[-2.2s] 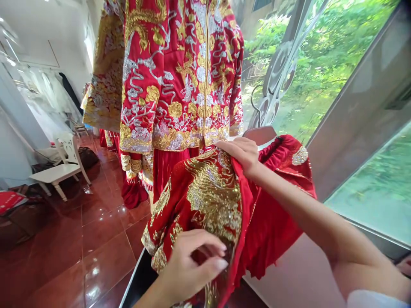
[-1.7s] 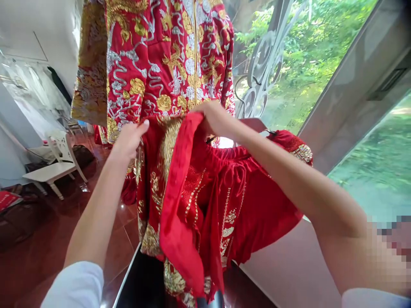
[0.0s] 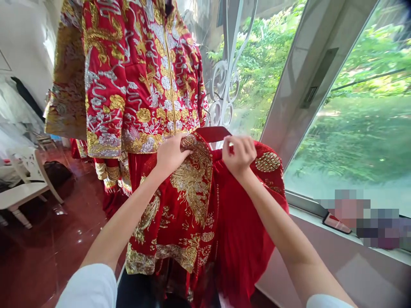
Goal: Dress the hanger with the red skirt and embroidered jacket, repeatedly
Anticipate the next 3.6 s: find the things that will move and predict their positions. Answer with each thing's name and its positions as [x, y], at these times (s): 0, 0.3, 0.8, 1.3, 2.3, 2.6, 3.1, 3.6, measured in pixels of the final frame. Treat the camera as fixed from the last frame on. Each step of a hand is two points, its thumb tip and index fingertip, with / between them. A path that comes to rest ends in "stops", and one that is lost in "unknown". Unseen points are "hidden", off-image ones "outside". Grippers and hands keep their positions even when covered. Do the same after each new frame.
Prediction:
left hand: [190, 151]/[186, 138] [184, 162]/[183, 141] [190, 162]/[185, 140] [188, 155]/[185, 137] [202, 146]/[208, 146] [198, 144]/[207, 148] [200, 144]/[208, 145] [210, 144]/[214, 142]
right hand: [222, 139]/[219, 141] [211, 149]/[208, 150] unknown

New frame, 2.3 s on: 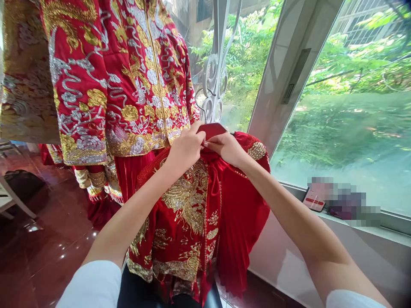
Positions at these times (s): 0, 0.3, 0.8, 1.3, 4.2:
red jacket with gold phoenix embroidery: [175, 210] [175, 209] [173, 212] [171, 212] [173, 190]
left hand: [197, 145]/[203, 144] [193, 143]/[202, 146] [195, 143]/[203, 144] [206, 143]/[209, 140] [240, 120]/[239, 121]

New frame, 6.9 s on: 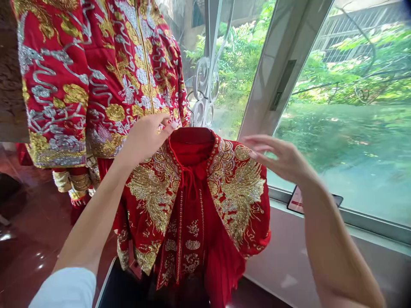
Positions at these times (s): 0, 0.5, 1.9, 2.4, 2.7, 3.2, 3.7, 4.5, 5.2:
red jacket with gold phoenix embroidery: [215, 192] [209, 188] [213, 203] [208, 196] [214, 198] [198, 190] [194, 187] [200, 187] [199, 183]
left hand: [177, 129]/[175, 139] [173, 116]/[163, 131] [234, 168]/[234, 147] [179, 203]/[164, 194] [171, 211]/[169, 216] [188, 203]/[189, 209] [189, 201]/[190, 205] [151, 258]/[151, 258] [166, 291]/[161, 284]
right hand: [251, 157]/[245, 146] [215, 124]/[217, 136] unknown

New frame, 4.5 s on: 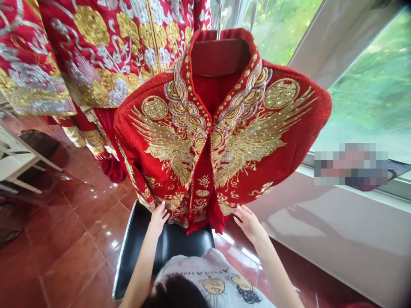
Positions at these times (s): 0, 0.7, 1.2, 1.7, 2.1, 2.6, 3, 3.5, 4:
red jacket with gold phoenix embroidery: [212, 145] [212, 142] [215, 142] [215, 140] [217, 143] [215, 141] [212, 139] [215, 139] [211, 135]
left hand: [164, 204]/[163, 204] [176, 227]/[172, 222] [180, 230]/[177, 225] [197, 227]/[193, 221] [198, 224]/[193, 210] [198, 223]/[190, 211] [196, 223]/[193, 217] [195, 221]/[192, 222] [196, 219]/[192, 221]
right hand: [238, 207]/[240, 206] [227, 227]/[228, 224] [216, 232]/[218, 225] [206, 229]/[205, 220] [205, 229]/[206, 217] [205, 225]/[211, 218] [202, 221]/[205, 213] [197, 224]/[199, 232] [196, 220]/[196, 224]

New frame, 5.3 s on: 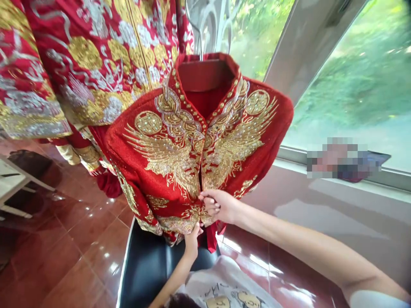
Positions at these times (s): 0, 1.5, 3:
red jacket with gold phoenix embroidery: [199, 154] [201, 166] [198, 160]
left hand: [199, 222]/[199, 225] [114, 115]/[125, 129] [165, 166]/[149, 152]
right hand: [201, 195]/[203, 197] [293, 94]/[266, 111] [196, 181]/[203, 197]

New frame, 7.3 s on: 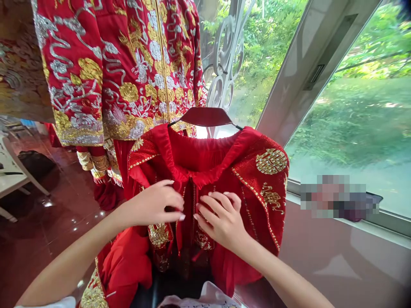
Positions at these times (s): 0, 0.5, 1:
left hand: [184, 215]/[184, 214] [187, 184]/[181, 190] [176, 181]/[171, 188]
right hand: [196, 210]/[197, 209] [189, 186]/[188, 197] [183, 218]/[190, 228]

